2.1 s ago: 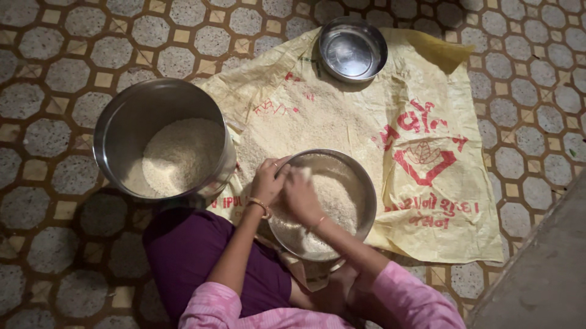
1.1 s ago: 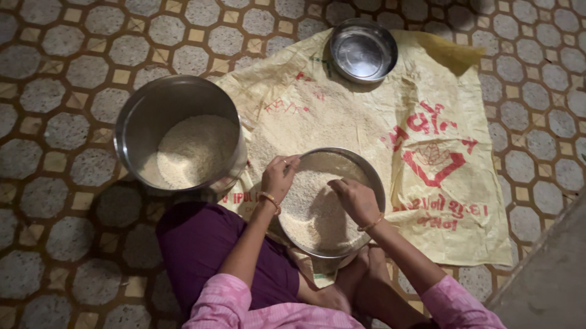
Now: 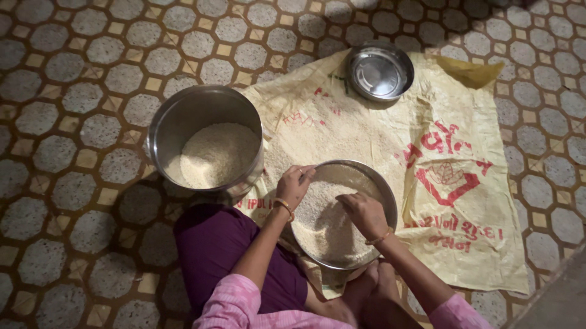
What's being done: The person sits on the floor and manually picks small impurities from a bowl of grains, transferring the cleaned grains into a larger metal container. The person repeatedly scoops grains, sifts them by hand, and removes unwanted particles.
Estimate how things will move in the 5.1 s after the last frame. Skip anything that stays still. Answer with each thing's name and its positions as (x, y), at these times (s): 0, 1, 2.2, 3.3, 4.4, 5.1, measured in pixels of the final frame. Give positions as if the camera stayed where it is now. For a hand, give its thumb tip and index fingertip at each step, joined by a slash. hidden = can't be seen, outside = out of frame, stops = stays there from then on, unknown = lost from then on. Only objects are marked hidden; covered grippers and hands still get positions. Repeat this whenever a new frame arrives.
right hand: (343, 204)/(340, 198) (350, 207)/(336, 180) (337, 212)/(336, 210) (344, 202)/(350, 202) (322, 237)/(322, 234) (433, 177)/(434, 177)

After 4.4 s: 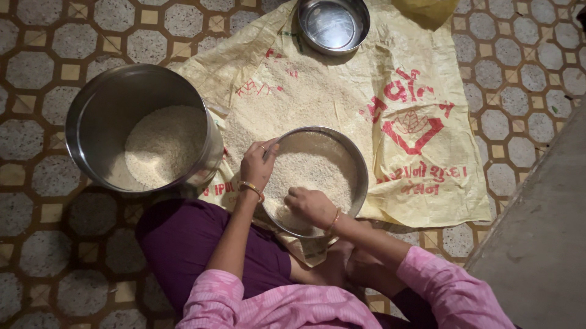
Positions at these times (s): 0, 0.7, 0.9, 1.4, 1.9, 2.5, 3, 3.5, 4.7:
right hand: (292, 206)/(291, 203) (396, 124)/(397, 123) (433, 122)/(436, 125) (329, 157)/(327, 149) (274, 209)/(268, 187) (315, 193)/(308, 188) (308, 227)/(312, 224) (334, 219)/(336, 218) (309, 173)/(306, 163)

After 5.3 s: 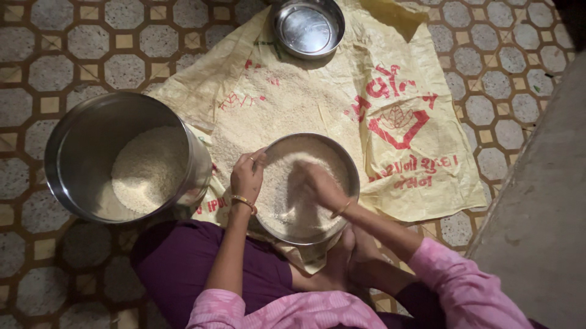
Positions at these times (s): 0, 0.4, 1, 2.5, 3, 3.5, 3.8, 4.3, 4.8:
round steel sieve: (305, 188) (304, 189) (304, 190) (306, 182) (279, 130) (22, 121) (61, 124) (147, 120) (55, 137)
left hand: (264, 154)/(263, 148) (263, 155)/(262, 150) (265, 156)/(263, 149) (259, 183)/(250, 179) (212, 163)/(217, 160) outside (116, 188)/(44, 185) (180, 176)/(161, 166) (107, 190)/(34, 241)
right hand: (302, 183)/(298, 161) (292, 217)/(277, 197) (290, 173)/(302, 152) (340, 133)/(338, 130) (380, 127)/(366, 122) (359, 131)/(350, 128) (354, 133)/(346, 131) (351, 135)/(343, 133) (349, 136)/(341, 135)

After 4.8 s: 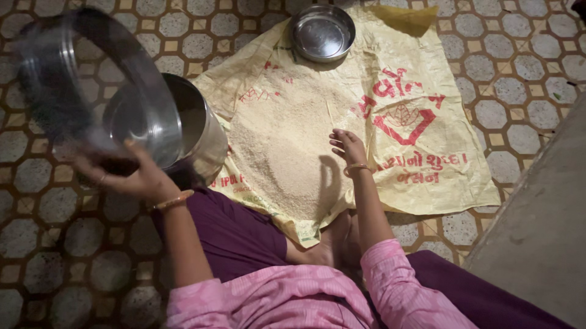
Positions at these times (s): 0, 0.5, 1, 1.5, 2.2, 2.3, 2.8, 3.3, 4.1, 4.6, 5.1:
round steel sieve: (99, 91) (130, 88) (316, 82) (391, 81) (297, 97) (304, 99) (358, 113) (341, 125) (329, 142) (325, 141) (341, 123)
left hand: (128, 139)/(73, 161) (149, 162)/(149, 154) (288, 140)/(263, 126) (262, 141)/(243, 133) (263, 135)/(245, 127) (262, 135)/(247, 127) (281, 139)/(268, 125) (267, 135)/(267, 121) (251, 140)/(264, 119) (247, 143)/(249, 126) (249, 138)/(249, 123)
right hand: (341, 132)/(335, 132) (326, 126)/(316, 125) (347, 123)/(345, 117) (390, 122)/(419, 114) (325, 127)/(342, 101) (329, 128)/(350, 105) (395, 133)/(398, 134) (387, 141)/(380, 145) (381, 140)/(371, 150) (377, 140)/(370, 150) (380, 141)/(376, 146)

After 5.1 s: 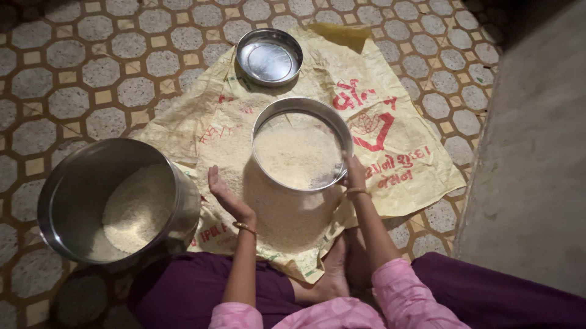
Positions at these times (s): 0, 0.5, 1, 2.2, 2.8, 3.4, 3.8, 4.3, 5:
round steel sieve: (302, 144) (284, 190) (282, 197) stops
left hand: (215, 187)/(210, 169) (236, 169)/(237, 162) (238, 173)/(240, 168) stops
right hand: (344, 154)/(341, 158) (325, 172)/(322, 172) (317, 181)/(317, 170) (277, 218)/(272, 216) (303, 190)/(294, 184) (291, 202)/(288, 203) (294, 192)/(290, 191) (292, 202)/(287, 203) (285, 208)/(288, 209)

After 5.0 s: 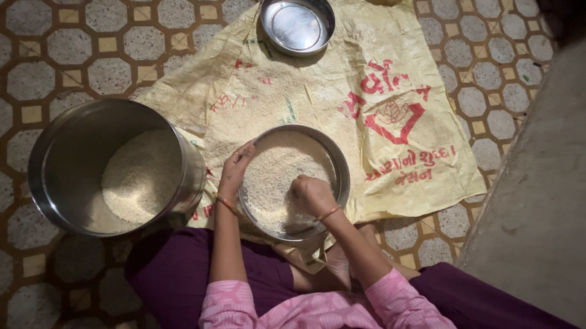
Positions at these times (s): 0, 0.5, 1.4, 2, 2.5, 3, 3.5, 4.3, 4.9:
right hand: (294, 192)/(297, 193) (299, 189)/(297, 191) (298, 185)/(296, 181) (284, 155)/(297, 138) (267, 206)/(261, 202) (290, 180)/(286, 161) (282, 201)/(275, 200) (290, 196)/(281, 195) (314, 181)/(308, 176)

